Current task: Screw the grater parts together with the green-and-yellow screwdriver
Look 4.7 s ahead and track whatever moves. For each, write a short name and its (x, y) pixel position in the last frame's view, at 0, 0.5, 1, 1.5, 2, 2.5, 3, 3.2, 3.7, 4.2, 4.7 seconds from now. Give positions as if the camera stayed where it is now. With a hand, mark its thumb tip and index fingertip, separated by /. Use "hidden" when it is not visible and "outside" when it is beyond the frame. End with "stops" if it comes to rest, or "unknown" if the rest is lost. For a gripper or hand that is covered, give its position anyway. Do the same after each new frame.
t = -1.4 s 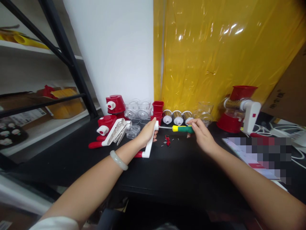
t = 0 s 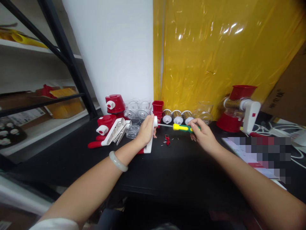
green-and-yellow screwdriver: (180, 127) (185, 133) (185, 131) (184, 131) (181, 126) (181, 126) (178, 128) stops
white crank handle with red grip: (151, 136) (147, 133) (149, 134) (149, 130) (150, 131) (151, 139) (149, 142) stops
left hand: (156, 113)/(156, 123) (142, 143)/(151, 125) (148, 136)/(152, 126) (151, 125)/(154, 121) (150, 115)/(155, 121) (157, 116)/(156, 126) stops
right hand: (189, 122)/(189, 126) (212, 125)/(198, 127) (200, 123)/(198, 123) (204, 124)/(195, 122) (192, 121)/(190, 124) (191, 122)/(191, 123) (187, 123)/(187, 127) (186, 124)/(187, 127) (189, 122)/(187, 126) (187, 123)/(185, 128) (186, 126)/(186, 126)

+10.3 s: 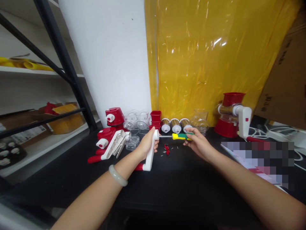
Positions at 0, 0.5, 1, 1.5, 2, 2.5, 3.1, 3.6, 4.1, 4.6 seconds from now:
right hand: (185, 134)/(187, 130) (185, 131)/(186, 133) (189, 132)/(189, 131) (186, 133)/(189, 132) (195, 126)/(189, 134) (186, 133)/(187, 130) (189, 130)/(188, 129) (187, 131)/(188, 131) (187, 130)/(188, 136) (190, 129)/(190, 131)

